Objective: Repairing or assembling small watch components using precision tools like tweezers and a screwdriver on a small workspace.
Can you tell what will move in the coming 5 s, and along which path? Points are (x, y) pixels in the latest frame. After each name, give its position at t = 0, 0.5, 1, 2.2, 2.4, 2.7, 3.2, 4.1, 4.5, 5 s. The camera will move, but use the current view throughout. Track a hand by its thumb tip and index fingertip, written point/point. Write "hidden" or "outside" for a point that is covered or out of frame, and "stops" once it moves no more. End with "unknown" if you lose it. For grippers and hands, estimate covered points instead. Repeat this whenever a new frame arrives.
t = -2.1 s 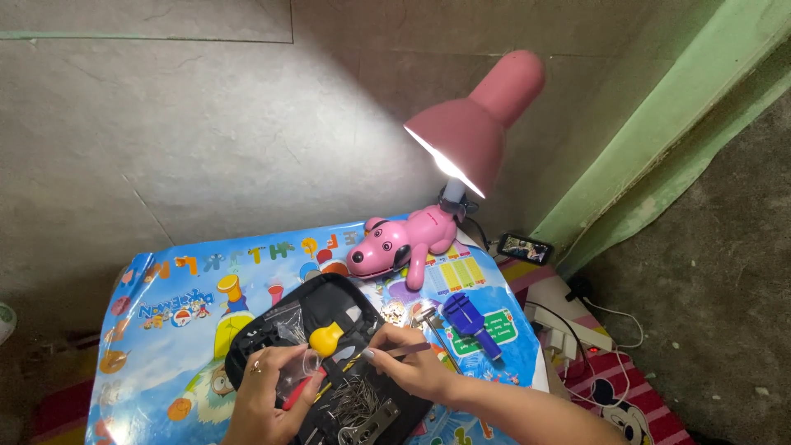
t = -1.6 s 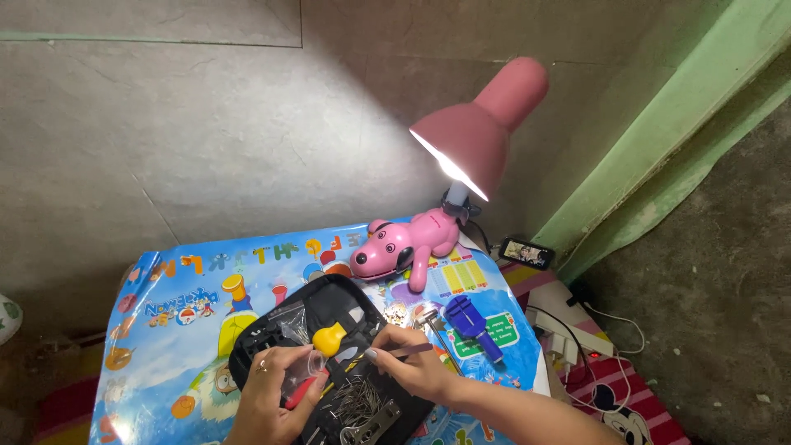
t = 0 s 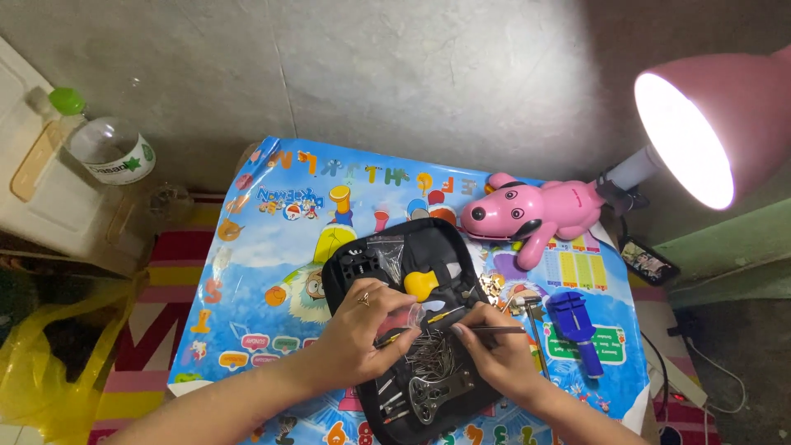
metal tweezers: (482, 329) (498, 339) (506, 326) (505, 331) (503, 335) (497, 336) (478, 336) (493, 326) (469, 344) (462, 353)
small clear plastic tube: (403, 318) (414, 328) (414, 327) (412, 326) (414, 334) (418, 348) (403, 319) (413, 335) (394, 316) (404, 322)
left hand: (417, 334)/(413, 304) (425, 348)/(426, 313) (427, 350)/(425, 311) (425, 346)/(429, 304) (428, 357)/(430, 315) (431, 373)/(439, 328) (417, 340)/(414, 296) (426, 358)/(427, 316) (409, 331)/(401, 295) (417, 337)/(411, 302)
right hand: (457, 327)/(460, 336) (484, 338)/(482, 336) (484, 316)/(482, 328) (487, 329)/(491, 333) (495, 332)/(494, 337) (476, 337)/(472, 333) (448, 336)/(447, 335) (476, 327)/(478, 326) (440, 346)/(444, 346) (430, 354)/(436, 354)

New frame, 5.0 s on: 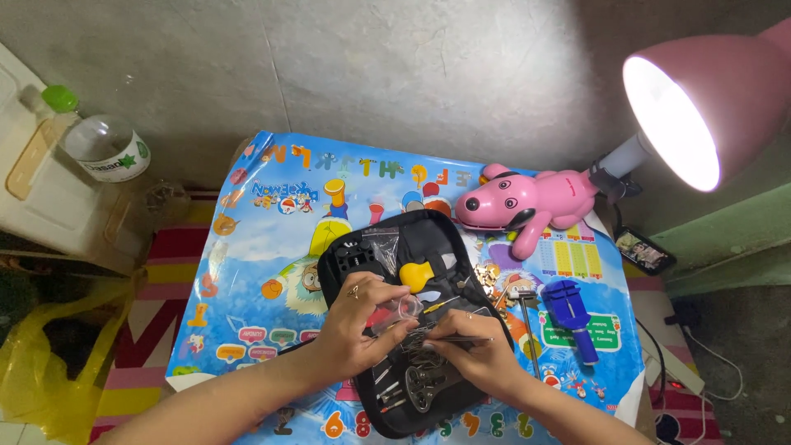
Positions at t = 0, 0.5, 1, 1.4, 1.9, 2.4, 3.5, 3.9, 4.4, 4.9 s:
metal tweezers: (455, 340) (456, 340) (489, 308) (478, 314) (500, 302) (552, 277) (431, 369) stops
small clear plastic tube: (398, 311) (399, 312) (404, 318) (406, 325) (387, 293) (347, 251) hidden hidden hidden hidden
black watch case holder: (353, 255) (353, 255) (353, 255) (353, 255) (353, 255) (353, 255) (360, 273) (357, 275) (356, 278) (342, 275)
black zippered tool case: (409, 321) (409, 321) (409, 321) (409, 321) (409, 321) (409, 321) (409, 321) (409, 321) (409, 321) (401, 337)
left hand: (411, 327)/(405, 292) (413, 328)/(407, 293) (421, 335)/(415, 301) (424, 340)/(418, 306) (404, 310)/(394, 276) (364, 256)/(350, 229) (382, 280)/(356, 265) (380, 289)/(352, 272) (377, 285)/(354, 279) (348, 307)/(341, 302)
right hand: (424, 344)/(431, 343) (426, 343)/(429, 346) (478, 309)/(483, 315) (461, 319)/(461, 317) (494, 303)/(491, 303) (539, 268)/(531, 272) (453, 326)/(437, 319) (456, 326)/(424, 322) (363, 302)/(332, 256) (364, 292)/(345, 241)

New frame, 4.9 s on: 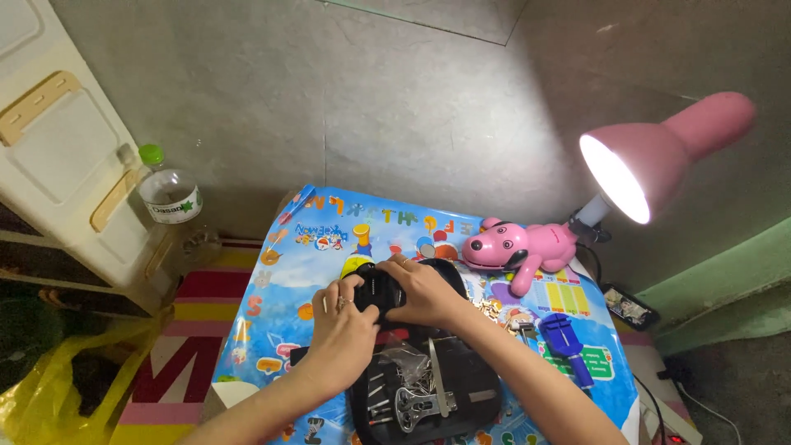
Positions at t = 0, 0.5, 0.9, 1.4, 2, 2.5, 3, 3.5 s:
black watch case holder: (377, 290) (374, 286) (403, 256) (448, 299) (465, 344) (459, 332) (468, 349) (463, 316)
left hand: (375, 326)/(368, 322) (356, 341)/(364, 336) (373, 320)/(373, 298) (460, 324)/(444, 262) (470, 375)/(465, 321) (457, 352)/(450, 319) (449, 369)/(450, 347) (465, 357)/(449, 305)
right hand: (390, 312)/(376, 268) (372, 310)/(362, 261) (417, 235)/(409, 233) (472, 289)/(446, 288) (458, 370)/(475, 331) (455, 381)/(467, 324) (430, 393)/(468, 377) (605, 310)/(611, 309)

